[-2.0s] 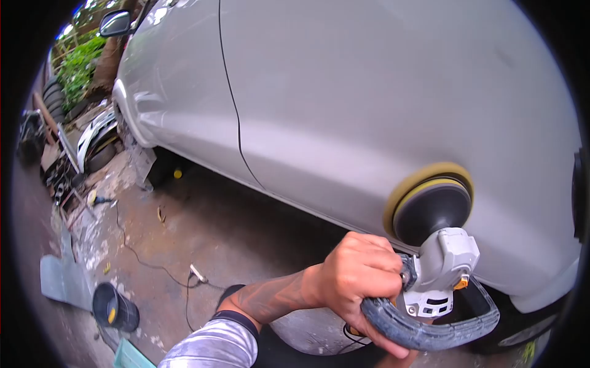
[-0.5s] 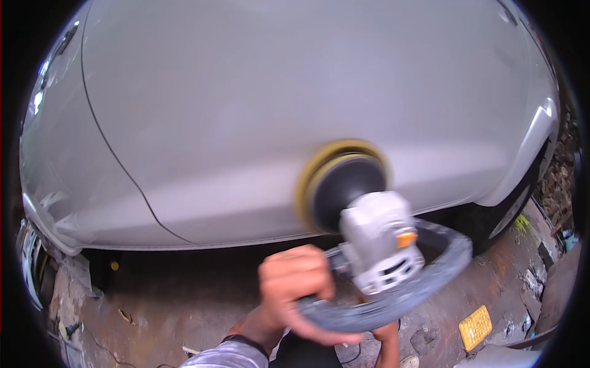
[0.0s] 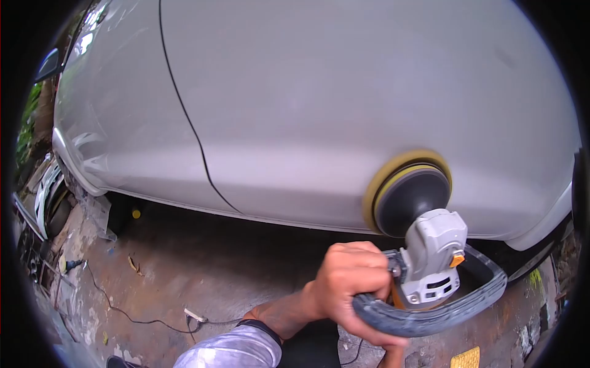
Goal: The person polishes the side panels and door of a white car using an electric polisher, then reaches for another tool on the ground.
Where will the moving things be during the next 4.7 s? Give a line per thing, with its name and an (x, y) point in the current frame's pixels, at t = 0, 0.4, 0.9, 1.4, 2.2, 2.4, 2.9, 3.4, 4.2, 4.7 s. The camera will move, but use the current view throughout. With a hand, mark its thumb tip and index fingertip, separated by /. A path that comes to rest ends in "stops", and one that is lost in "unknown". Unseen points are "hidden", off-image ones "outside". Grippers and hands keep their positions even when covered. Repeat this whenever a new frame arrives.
yellow and grey electric polisher: (431, 247) (317, 233) (223, 249) (346, 263) (362, 267) (375, 270) (441, 270) (381, 273) (403, 278) (421, 282)
left hand: (398, 334)/(366, 298) (228, 334)/(235, 287) (149, 310)/(164, 272) (324, 321)/(296, 303) (348, 353)/(323, 314) (370, 344)/(347, 315) (431, 322)/(426, 301) (368, 329)/(357, 316) (403, 328)/(391, 315) (409, 325)/(399, 312)
right hand: (364, 331)/(380, 314) (326, 324)/(334, 310) (260, 326)/(298, 265) (314, 305)/(370, 272) (337, 299)/(387, 274) (336, 295)/(381, 272) (382, 295)/(419, 272) (347, 299)/(384, 278) (369, 301)/(394, 280) unknown

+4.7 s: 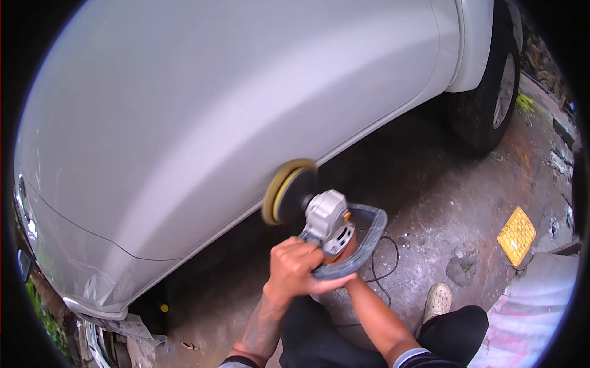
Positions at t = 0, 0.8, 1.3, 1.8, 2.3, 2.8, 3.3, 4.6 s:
yellow and grey electric polisher: (325, 219) (316, 228) (346, 201) (297, 238) (348, 192) (291, 235) (316, 212) (177, 291)
left hand: (349, 271)/(316, 266) (337, 278)/(312, 270) (369, 254)/(345, 240) (321, 287)/(298, 282) (384, 257)/(359, 242) (311, 284)/(298, 285) (320, 270)/(303, 271) (181, 312)/(184, 319)

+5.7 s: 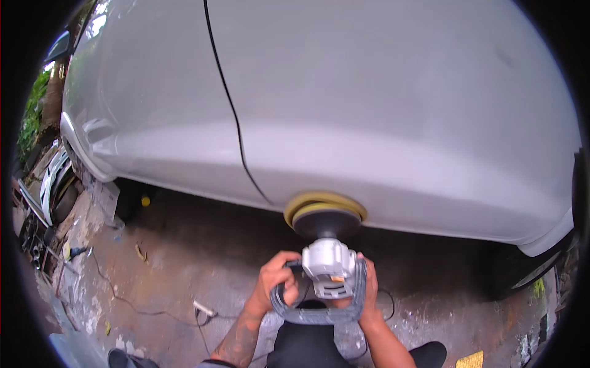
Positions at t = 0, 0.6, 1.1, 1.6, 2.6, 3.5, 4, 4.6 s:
yellow and grey electric polisher: (327, 259) (332, 194) (408, 208) (566, 208) outside hidden outside (229, 39)
left hand: (294, 285)/(284, 283) (263, 323)/(240, 254) (428, 323)/(367, 259) unknown
right hand: (326, 289)/(358, 256) (311, 293)/(370, 206) (365, 315)/(368, 311) (481, 281)/(487, 262) (328, 200)/(331, 111) (472, 276)/(478, 257) (389, 266)/(403, 220) (334, 282)/(342, 223)

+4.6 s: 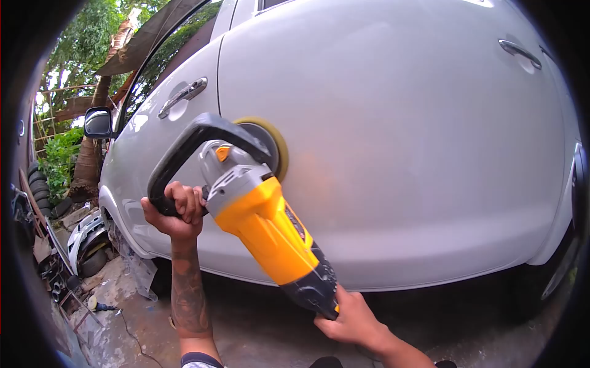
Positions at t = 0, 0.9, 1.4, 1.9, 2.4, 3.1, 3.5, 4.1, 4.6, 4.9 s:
yellow and grey electric polisher: (251, 202) (418, 209) (251, 235) (316, 251) (426, 240) (248, 265) (299, 280) (363, 291) (274, 292) (338, 297)
left hand: (134, 200)/(177, 210) (348, 230)/(338, 221) (160, 263)/(195, 255) (210, 292)/(246, 275) (380, 330)/(361, 282) (183, 301)/(208, 289) (219, 314)/(244, 301) (302, 339)/(297, 318) (194, 315)/(222, 311) (273, 339)/(280, 319)
right hand: (318, 316)/(322, 284) (404, 318)/(409, 300) (326, 310)/(327, 293) (369, 330)/(369, 314) (404, 332)/(408, 314) (330, 322)/(328, 307) (356, 350)/(358, 335) outside/(374, 358) (336, 361)/(339, 347) outside/(369, 357)

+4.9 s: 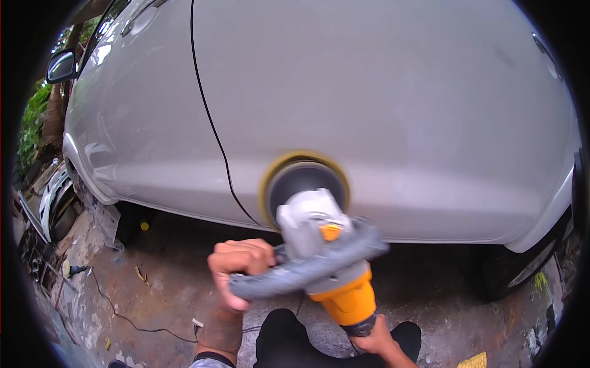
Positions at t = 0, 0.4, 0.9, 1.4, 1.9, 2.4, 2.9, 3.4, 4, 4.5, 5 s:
yellow and grey electric polisher: (321, 248) (377, 251) (267, 260) (345, 279) (423, 284) (367, 281) (278, 267) (353, 278) (374, 277) (295, 266) (352, 279)
left hand: (245, 317)/(251, 279) (322, 338)/(307, 285) (231, 327)/(231, 287) (326, 336)/(311, 301) (404, 324)/(388, 284) (375, 306)/(365, 280) (300, 287)/(287, 269) (365, 301)/(358, 279) (376, 299)/(366, 268) (313, 292)/(300, 269) (363, 300)/(356, 278)
right hand: (345, 334)/(348, 318) (349, 338)/(356, 303) (286, 308)/(289, 268) (339, 307)/(342, 279) (385, 318)/(386, 295) (361, 304)/(362, 282) (288, 288)/(288, 261) (352, 299)/(358, 271) (364, 287)/(364, 278) (302, 290)/(303, 263) (352, 299)/(352, 274)

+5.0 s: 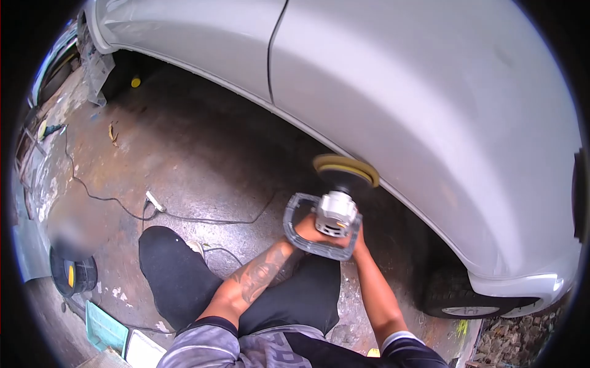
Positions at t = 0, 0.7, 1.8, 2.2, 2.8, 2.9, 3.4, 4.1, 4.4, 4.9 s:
yellow and grey electric polisher: (336, 212) (275, 167) (281, 171) (295, 180) (373, 242) (370, 241) (297, 181) (273, 160) (272, 155) (266, 155)
left hand: (338, 241)/(341, 214) (295, 214)/(292, 184) (289, 204)/(290, 180) (310, 225)/(310, 199) (378, 276)/(377, 256) (376, 274)/(375, 257) (334, 219)/(326, 202) (311, 196)/(308, 175) (308, 191)/(304, 171) (300, 183)/(298, 167)
right hand: (324, 233)/(336, 206) (276, 194)/(285, 169) (280, 199)/(293, 167) (301, 209)/(312, 175) (365, 275)/(374, 247) (364, 273)/(372, 246) (320, 224)/(326, 187) (303, 207)/(309, 152) (303, 203)/(309, 146) (299, 200)/(303, 144)

